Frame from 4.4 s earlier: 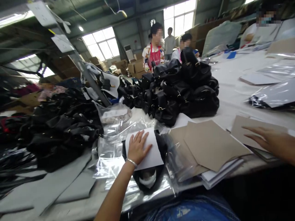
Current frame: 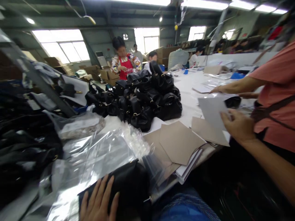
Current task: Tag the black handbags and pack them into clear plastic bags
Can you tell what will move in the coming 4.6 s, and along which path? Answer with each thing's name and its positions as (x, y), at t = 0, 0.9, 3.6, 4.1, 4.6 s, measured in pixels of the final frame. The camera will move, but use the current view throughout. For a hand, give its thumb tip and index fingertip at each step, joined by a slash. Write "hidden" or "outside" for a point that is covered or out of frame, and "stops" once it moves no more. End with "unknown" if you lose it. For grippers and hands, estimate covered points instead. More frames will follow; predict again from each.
black handbag: (121, 192) (81, 212) (120, 189) (116, 186) (113, 183)
white cardboard sheet: (215, 113) (121, 200) hidden hidden (127, 174)
clear plastic bag: hidden hidden (92, 152) (92, 152) (98, 146)
left hand: (117, 193)/(115, 176) (115, 204)/(110, 180) (88, 184)/(97, 177) (98, 178)/(100, 171) (108, 154)/(109, 156)
right hand: (222, 114)/(223, 112) outside unknown

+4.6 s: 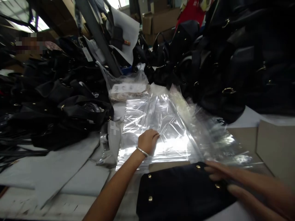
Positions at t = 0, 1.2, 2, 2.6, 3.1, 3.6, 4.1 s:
clear plastic bag: (159, 128) (158, 129) (157, 129) (160, 134) (161, 134) (155, 129) (153, 132)
left hand: (159, 135)/(159, 137) (162, 149)/(162, 145) (153, 145)/(157, 140) (130, 145)/(130, 137) (127, 148)/(133, 141) (135, 152)/(141, 149) (141, 158)/(144, 154)
right hand: (225, 181)/(209, 160) (183, 135)/(180, 137) (179, 137)/(175, 136) (192, 129)/(193, 132) (195, 134)/(194, 127) (192, 145)/(192, 148) (190, 152)/(189, 156)

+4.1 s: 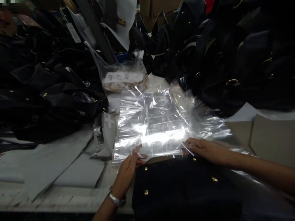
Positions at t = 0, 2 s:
left hand: (137, 151)/(140, 147) (139, 161)/(141, 158)
right hand: (187, 145)/(185, 149) (191, 150)/(188, 135)

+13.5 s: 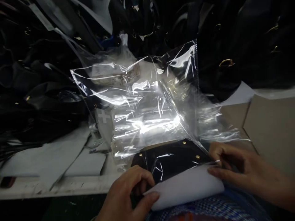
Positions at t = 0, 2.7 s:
white cardboard sheet: (184, 187) (182, 180)
clear plastic bag: (147, 114) (159, 117)
left hand: (154, 191)/(152, 189) (131, 192)/(126, 181)

